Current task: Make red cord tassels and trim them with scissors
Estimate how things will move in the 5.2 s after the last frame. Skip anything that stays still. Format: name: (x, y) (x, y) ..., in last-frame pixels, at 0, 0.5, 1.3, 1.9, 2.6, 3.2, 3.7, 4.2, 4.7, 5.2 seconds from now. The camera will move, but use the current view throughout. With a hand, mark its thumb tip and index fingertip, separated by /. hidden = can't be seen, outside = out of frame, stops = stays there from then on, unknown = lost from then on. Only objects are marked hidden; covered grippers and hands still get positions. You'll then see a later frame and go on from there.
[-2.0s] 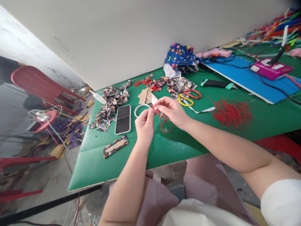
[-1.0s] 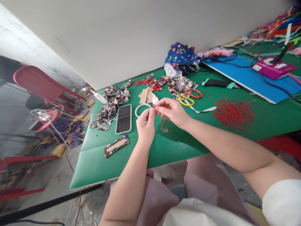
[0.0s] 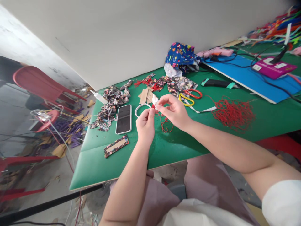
left hand: (153, 109)/(158, 112) (154, 110)/(158, 112) (156, 110)/(160, 112) (157, 111)/(159, 117) (155, 111)/(158, 112) (156, 111)/(159, 112) stops
right hand: (157, 107)/(159, 106) (158, 109)/(156, 108) (157, 107)/(156, 109) (156, 110)/(155, 110) (155, 109)/(155, 109) (156, 108)/(155, 109) (156, 109)/(155, 100) (158, 110)/(155, 99) (160, 105)/(158, 95) (161, 100)/(159, 96)

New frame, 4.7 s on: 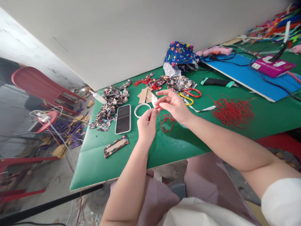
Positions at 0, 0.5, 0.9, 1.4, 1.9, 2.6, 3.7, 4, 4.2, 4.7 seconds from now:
right hand: (159, 104)/(157, 95) (160, 99)/(158, 95) (160, 99)/(158, 97) (159, 100)/(157, 103) (154, 110)/(153, 108) (158, 101)/(155, 106) (154, 110)/(154, 109) (158, 102)/(154, 106) (157, 103)/(155, 106) (155, 109)/(154, 108)

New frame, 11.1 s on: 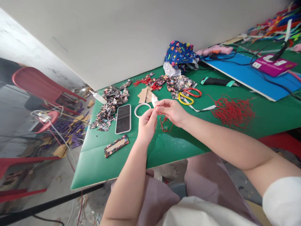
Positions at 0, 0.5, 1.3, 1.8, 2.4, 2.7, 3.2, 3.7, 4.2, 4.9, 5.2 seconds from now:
small red cord tassel: (155, 110) (157, 111) (162, 107) (159, 109) (156, 115) (156, 117) (154, 117) (155, 110) (144, 109) (144, 125) (147, 118)
scissors with red and yellow handles: (186, 94) (186, 94) (186, 94) (186, 94) (186, 94) (186, 94) (186, 94) (186, 97) (197, 98) (176, 116) (176, 116)
left hand: (157, 110)/(159, 116) (158, 111)/(161, 116) (161, 115)/(163, 119) (155, 109)/(151, 99) (154, 109)/(158, 111) (156, 109)/(160, 109) (155, 107)/(157, 111) (153, 110)/(156, 112) (141, 109)/(144, 111) (140, 116)/(144, 120) (147, 117)/(148, 120)
right hand: (155, 108)/(157, 107) (156, 105)/(159, 107) (166, 90)/(169, 93) (158, 104)/(160, 103) (155, 111)/(157, 110) (155, 110)/(158, 109) (165, 95)/(164, 92) (189, 101)/(190, 98) (192, 112)/(195, 96) (169, 130)/(180, 117) (170, 130)/(180, 115)

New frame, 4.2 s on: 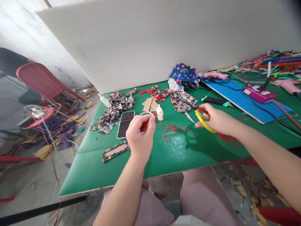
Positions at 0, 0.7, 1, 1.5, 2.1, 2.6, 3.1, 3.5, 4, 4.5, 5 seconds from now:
small red cord tassel: (155, 117) (159, 130) (161, 125) (162, 126) (163, 130) (163, 131) (161, 123) (163, 120) (157, 119) stops
scissors with red and yellow handles: (198, 113) (182, 127) (183, 127) (182, 127) (182, 127) (183, 127) (192, 110) (190, 113) stops
left hand: (153, 117)/(154, 119) (158, 123)/(158, 127) (161, 125)/(161, 127) (162, 126)/(163, 127) (163, 128)/(166, 128) (161, 129)/(166, 130) (158, 124)/(161, 126) (163, 121)/(165, 124) (159, 119)/(160, 120) stops
right hand: (193, 124)/(197, 111) (175, 139)/(186, 128) (177, 139)/(186, 126) (178, 137)/(186, 125) (177, 137)/(185, 125) (179, 136)/(189, 126) (183, 115)/(190, 110) (190, 114)/(192, 110) (157, 122)/(153, 117) (162, 113)/(161, 112) (158, 119)/(157, 117)

